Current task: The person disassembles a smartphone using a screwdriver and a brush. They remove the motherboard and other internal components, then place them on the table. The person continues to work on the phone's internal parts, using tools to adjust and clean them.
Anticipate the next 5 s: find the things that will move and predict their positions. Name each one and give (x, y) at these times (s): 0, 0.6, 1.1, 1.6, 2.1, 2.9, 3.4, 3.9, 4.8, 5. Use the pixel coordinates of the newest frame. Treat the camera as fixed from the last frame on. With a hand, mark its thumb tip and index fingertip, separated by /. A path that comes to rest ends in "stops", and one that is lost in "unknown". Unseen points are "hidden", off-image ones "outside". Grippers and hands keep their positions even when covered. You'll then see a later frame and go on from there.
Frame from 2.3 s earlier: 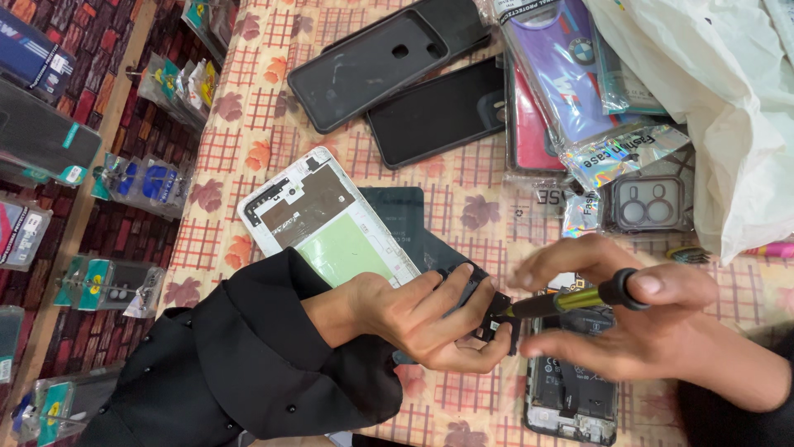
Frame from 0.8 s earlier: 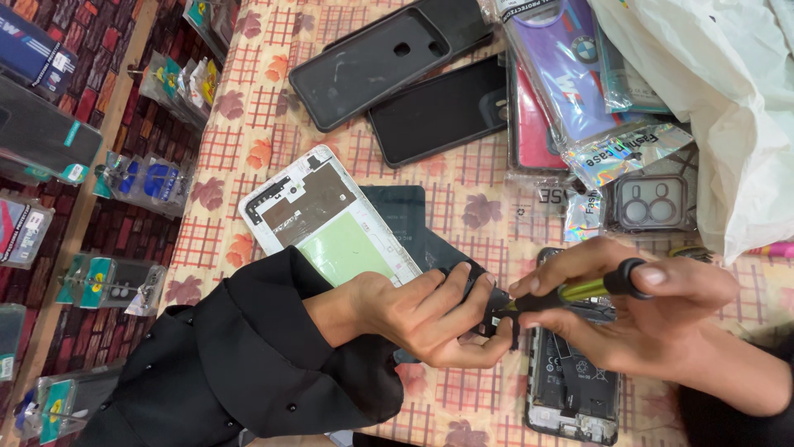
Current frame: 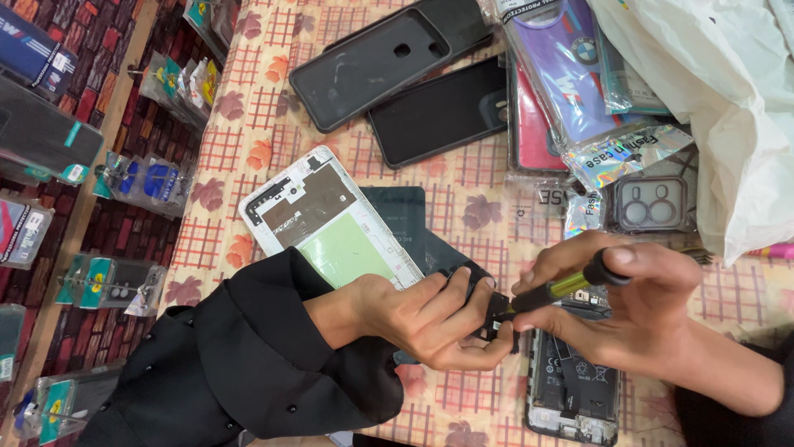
green and black screwdriver: (562, 286) (577, 293) (644, 240) (616, 245) (611, 244) (588, 307) (576, 295) (573, 295) (656, 258) (645, 247)
small black motherboard cover plate: (489, 313) (486, 306) (480, 264) (461, 260) (481, 309) (482, 334) (484, 334) (483, 334) (497, 328) (502, 327)
left hand: (490, 319)/(502, 315) (493, 318)/(498, 305) (465, 273)/(485, 249) (454, 265)/(470, 248) (482, 306)/(488, 311) (483, 334)/(489, 332) (482, 330)/(485, 329) (488, 337)/(482, 328) (486, 326)/(505, 326) (489, 330)/(503, 328)
right hand: (529, 318)/(608, 255) (537, 317)/(619, 267) (580, 263)/(655, 207) (573, 262)/(683, 202) (559, 279)/(683, 196) (545, 336)/(639, 264) (554, 326)/(631, 261) (561, 331)/(619, 285) (602, 277)/(727, 216) (605, 281)/(724, 197)

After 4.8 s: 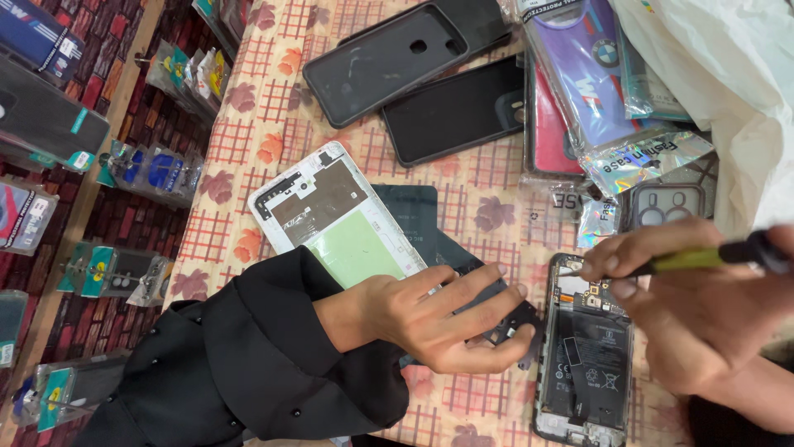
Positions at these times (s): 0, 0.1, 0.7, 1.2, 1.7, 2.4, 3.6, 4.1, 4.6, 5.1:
green and black screwdriver: (676, 261) (664, 250) (636, 266) (660, 259) (643, 266) (618, 319) (587, 343) (572, 331) (563, 326) (556, 321)
small black motherboard cover plate: (511, 327) (516, 326) (513, 318) (512, 301) (512, 337) (513, 358) (512, 363) (521, 351) (519, 350) (519, 340)
left hand: (500, 324)/(519, 325) (503, 328)/(518, 327) (492, 307)/(491, 320) (493, 303)/(494, 293) (492, 324)/(495, 339) (490, 347)/(489, 360) (492, 350)/(490, 358) (495, 348)/(501, 353) (495, 333)/(477, 334) (493, 327)/(472, 331)
right hand: (617, 278)/(755, 220) (620, 283)/(751, 201) (591, 298)/(725, 220) (604, 283)/(763, 216) (592, 301)/(731, 230) (601, 357)/(617, 311) (650, 329)/(564, 346) (572, 341)/(540, 296) (540, 352)/(522, 300) (535, 338)/(514, 274)

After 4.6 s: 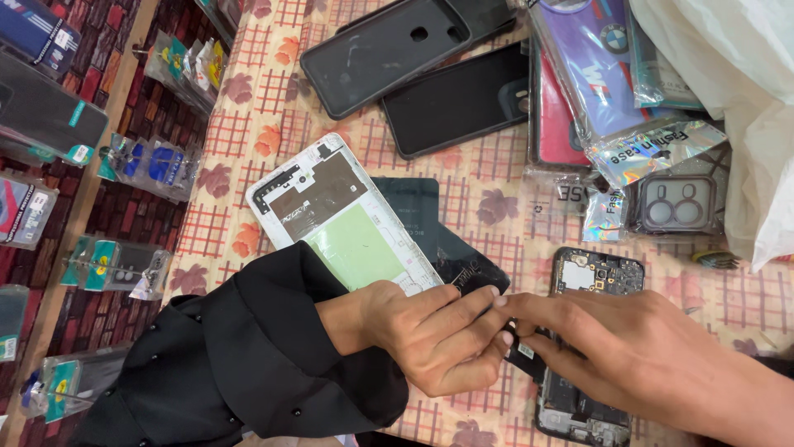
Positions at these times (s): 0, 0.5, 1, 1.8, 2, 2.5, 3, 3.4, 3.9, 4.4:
green and black screwdriver: (567, 325) (559, 320) (552, 316) (566, 325) (558, 315) (605, 257) (752, 253) (781, 255) (689, 366) (689, 368)
small black motherboard cover plate: (521, 350) (522, 340) (515, 329) (517, 320) (515, 317) (513, 293) (472, 214) (442, 189) (432, 187) (432, 187)
left hand: (497, 334)/(479, 334) (495, 327)/(474, 331) (494, 326)/(480, 323) (495, 321)/(485, 318) (499, 325)/(484, 321) (498, 300)/(484, 296) (461, 222)/(462, 204) (460, 216)/(447, 189) (555, 380)/(563, 356) (548, 370)/(550, 347)
right hand: (543, 352)/(525, 299) (537, 337)/(516, 272) (532, 335)/(519, 261) (541, 332)/(543, 255) (535, 322)/(556, 265) (562, 251)/(600, 197) (744, 246)/outside (729, 267)/outside (667, 383)/(671, 371) (669, 365)/(669, 345)

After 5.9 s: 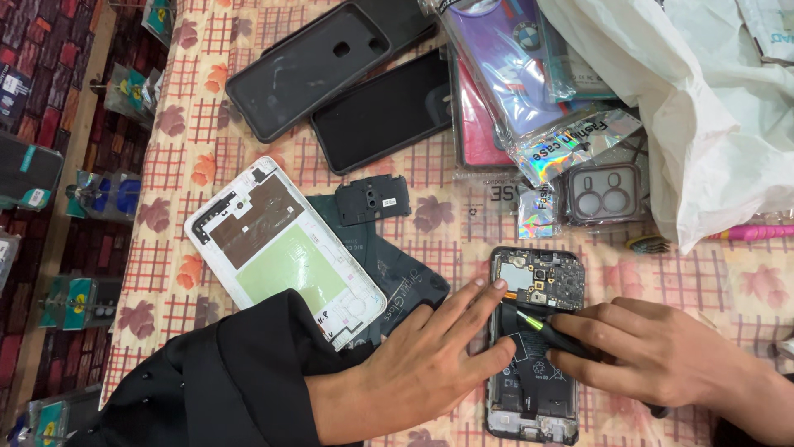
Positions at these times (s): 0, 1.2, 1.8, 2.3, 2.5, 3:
green and black screwdriver: (586, 351) (642, 356) (604, 368) (636, 332) (608, 292) (595, 297)
left hand: (476, 369)/(505, 337) (475, 368)/(496, 308) (478, 363)/(496, 311) (480, 365)/(496, 314) (478, 375)/(499, 325) (480, 379)/(508, 339)
right hand: (596, 370)/(560, 349) (638, 362)/(616, 346) (598, 360)/(583, 354) (609, 329)/(610, 316) (581, 325)/(588, 284) (575, 306)/(577, 281)

